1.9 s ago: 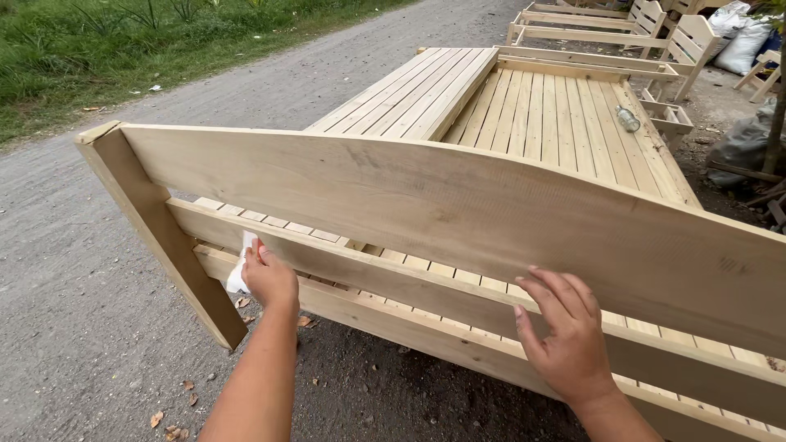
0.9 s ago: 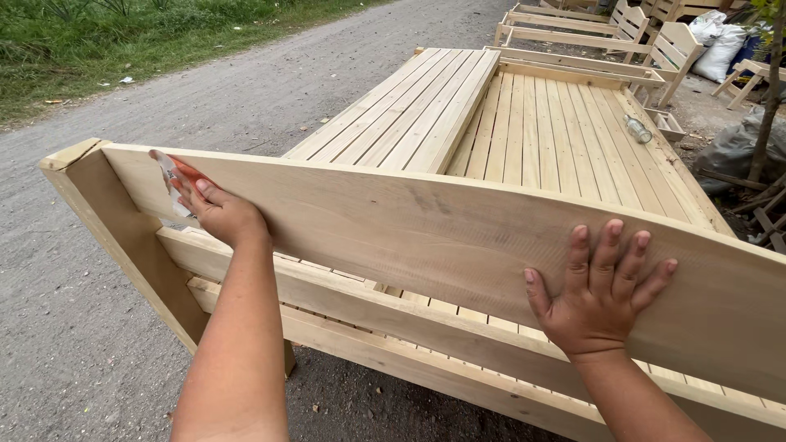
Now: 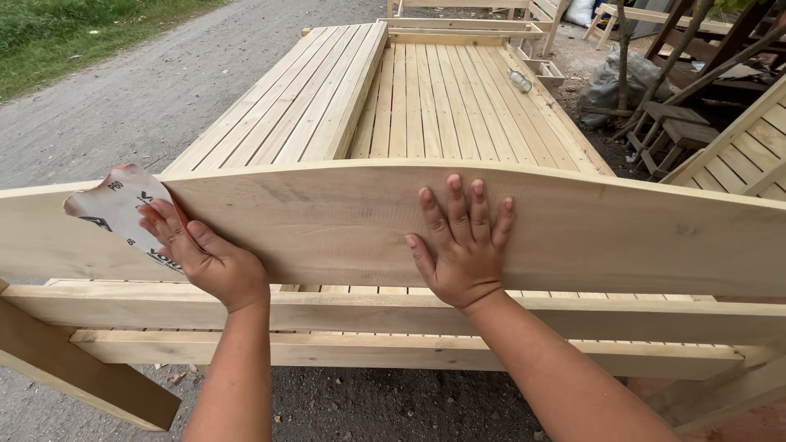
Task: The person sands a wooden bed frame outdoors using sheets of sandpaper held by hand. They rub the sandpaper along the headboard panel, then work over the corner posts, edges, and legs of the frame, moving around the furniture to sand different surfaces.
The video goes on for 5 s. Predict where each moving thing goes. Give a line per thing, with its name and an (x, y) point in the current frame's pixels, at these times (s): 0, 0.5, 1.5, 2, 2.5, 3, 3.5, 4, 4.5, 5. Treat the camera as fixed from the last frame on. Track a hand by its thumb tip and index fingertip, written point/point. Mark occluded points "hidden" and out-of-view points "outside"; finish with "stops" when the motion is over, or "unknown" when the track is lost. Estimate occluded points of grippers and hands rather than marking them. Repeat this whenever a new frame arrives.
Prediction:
orange sandpaper sheet with white printed backing: (129, 215) (570, 193) (592, 256) (331, 248) (258, 229) outside outside outside outside outside
left hand: (196, 228)/(162, 203) (563, 238)/(607, 211) (570, 296)/(604, 280) (307, 284)/(344, 269) (250, 260)/(286, 244) outside outside outside outside/(21, 200) outside
right hand: (413, 236)/(429, 188) (643, 279)/(713, 249) (636, 303)/(690, 255) (398, 276)/(434, 223) (275, 245)/(302, 187) (117, 248)/(89, 181) outside outside outside outside

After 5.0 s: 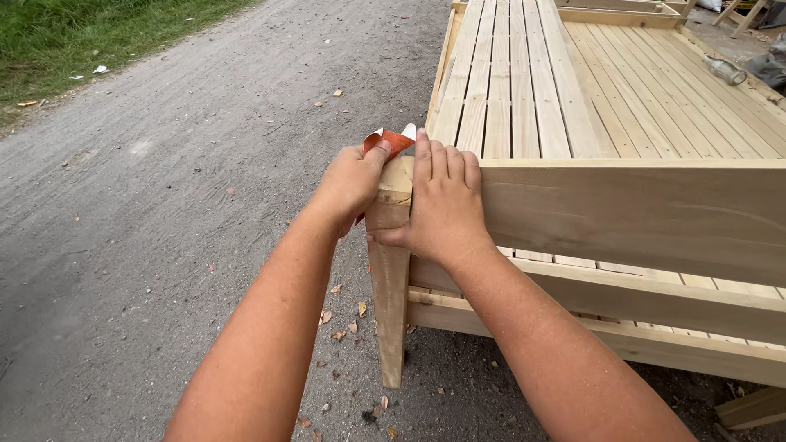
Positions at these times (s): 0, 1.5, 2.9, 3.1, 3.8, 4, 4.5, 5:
orange sandpaper sheet with white printed backing: (388, 142) (375, 176) (402, 146) (399, 159) (395, 151) (382, 164) (382, 147) (384, 148)
left hand: (387, 148)/(395, 167) (367, 172)/(387, 198) (393, 163)/(396, 171) (388, 173)/(394, 156) (377, 165)/(393, 183) (369, 171)/(389, 188) (371, 163)/(395, 180) (373, 163)/(397, 171)
right hand: (375, 244)/(427, 136) (380, 243)/(436, 150) (391, 256)/(439, 151) stops

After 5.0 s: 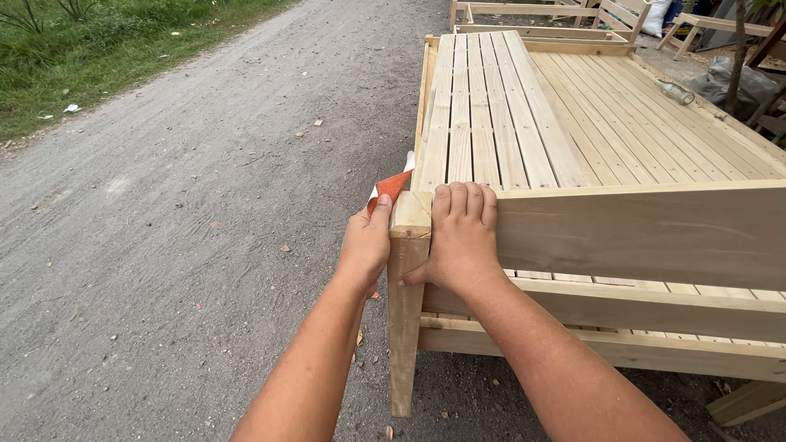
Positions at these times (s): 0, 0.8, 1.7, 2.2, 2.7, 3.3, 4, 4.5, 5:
orange sandpaper sheet with white printed backing: (392, 185) (384, 188) (396, 198) (398, 210) (403, 176) (381, 208) (405, 205) (436, 180) (395, 192)
left hand: (383, 201)/(404, 206) (376, 206)/(400, 208) (397, 244)/(402, 204) (401, 247)/(408, 206) (405, 233)/(403, 196) (386, 232)/(381, 201) (392, 239)/(399, 206) (423, 185)/(422, 203) (419, 176)/(430, 208)
right hand: (408, 287)/(447, 188) (409, 283)/(447, 187) (416, 266)/(445, 186) (417, 248)/(444, 185) (422, 233)/(442, 176) (408, 273)/(442, 182) (400, 273)/(456, 178) (420, 231)/(489, 189) (383, 266)/(478, 206)

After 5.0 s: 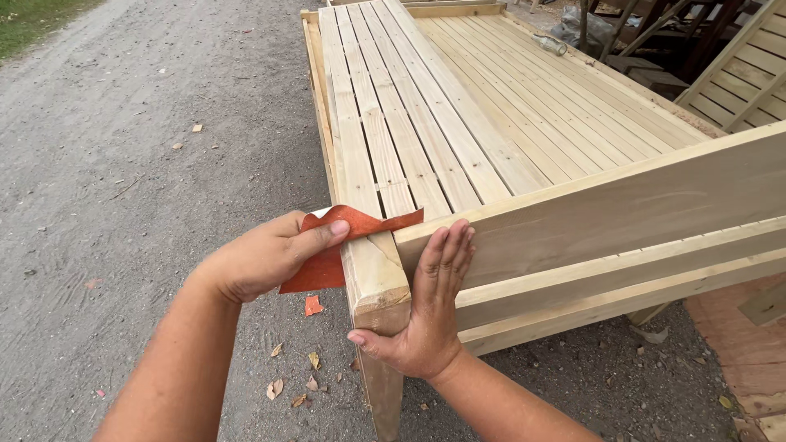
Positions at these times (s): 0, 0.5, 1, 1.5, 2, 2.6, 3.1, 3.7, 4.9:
orange sandpaper sheet with white printed backing: (338, 239) (370, 239) (428, 225) (455, 222) (439, 224) (371, 284) (406, 252) (395, 259) (501, 220)
left hand: (368, 214)/(386, 245) (362, 247)/(399, 235) (416, 235)/(456, 230) (429, 240)/(464, 225) (420, 234)/(447, 241) (366, 284)/(401, 279) (391, 283)/(415, 265) (386, 304)/(405, 267) (458, 247)/(470, 264)
right hand: (346, 335)/(445, 231) (366, 320)/(443, 266) (412, 279)/(465, 278) (392, 298)/(468, 285) (391, 309)/(471, 284) (394, 312)/(463, 277) (418, 292)/(476, 283) (436, 293)/(483, 291) (434, 290)/(478, 288)

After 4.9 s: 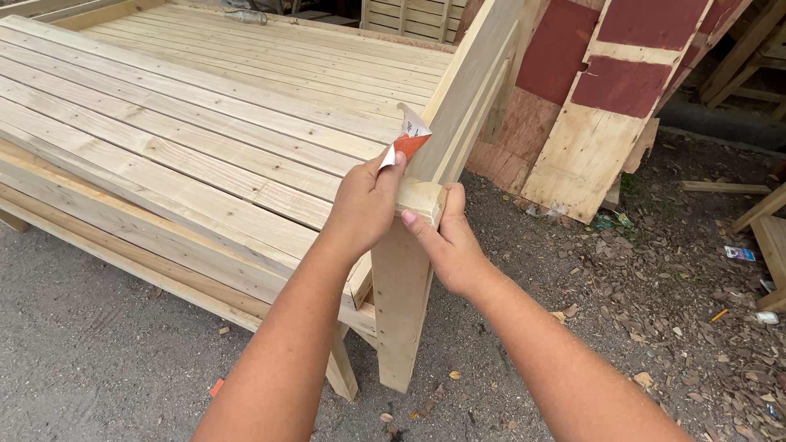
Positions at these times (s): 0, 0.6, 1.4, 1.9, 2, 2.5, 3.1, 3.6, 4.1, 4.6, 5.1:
orange sandpaper sheet with white printed backing: (407, 139) (395, 183) (420, 196) (429, 191) (475, 191) (439, 170) (437, 162) (451, 145) (437, 173) (433, 175) (455, 190)
left hand: (394, 177)/(402, 188) (402, 221)/(428, 178) (429, 255)/(440, 236) (389, 194)/(400, 169) (378, 160)/(379, 124) (391, 167)/(408, 156) (394, 164)/(415, 154) (408, 168)/(420, 155) (408, 171)/(423, 158) (393, 176)/(418, 162) (392, 175)/(417, 161)
right hand: (410, 214)/(427, 194) (392, 256)/(419, 190) (477, 240)/(492, 182) (438, 227)/(453, 191) (481, 198)/(482, 199) (445, 187)/(451, 195) (430, 165)/(435, 185) (449, 164)/(455, 176) (436, 187)/(448, 194) (439, 200)/(440, 190) (435, 200)/(437, 182)

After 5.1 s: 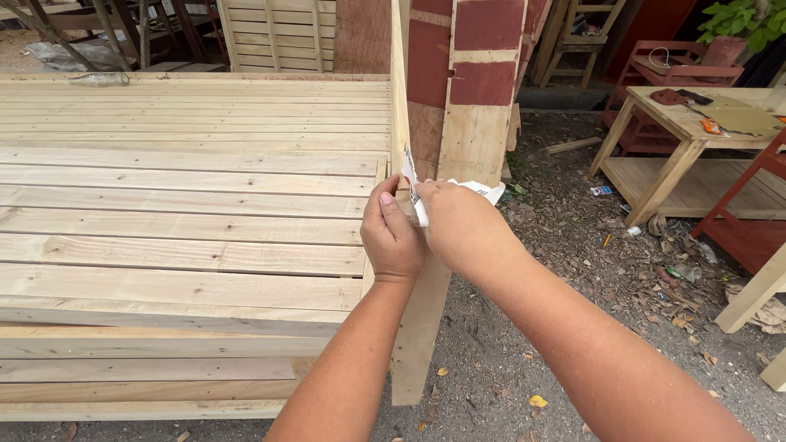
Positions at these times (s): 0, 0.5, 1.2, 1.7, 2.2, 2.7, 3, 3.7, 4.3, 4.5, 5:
orange sandpaper sheet with white printed backing: (442, 192) (412, 188) (447, 189) (423, 194) (450, 189) (454, 201) (448, 184) (425, 159) (434, 188) (434, 160) (442, 203)
right hand: (429, 204)/(421, 189) (431, 214)/(430, 212) (418, 198)/(416, 180) (427, 216)/(422, 204) (430, 218)/(425, 187) (430, 230)/(427, 185) (431, 215)/(428, 184) (433, 195)/(433, 182) (438, 209)/(444, 169) (435, 212)/(441, 176) (435, 227)/(446, 176)

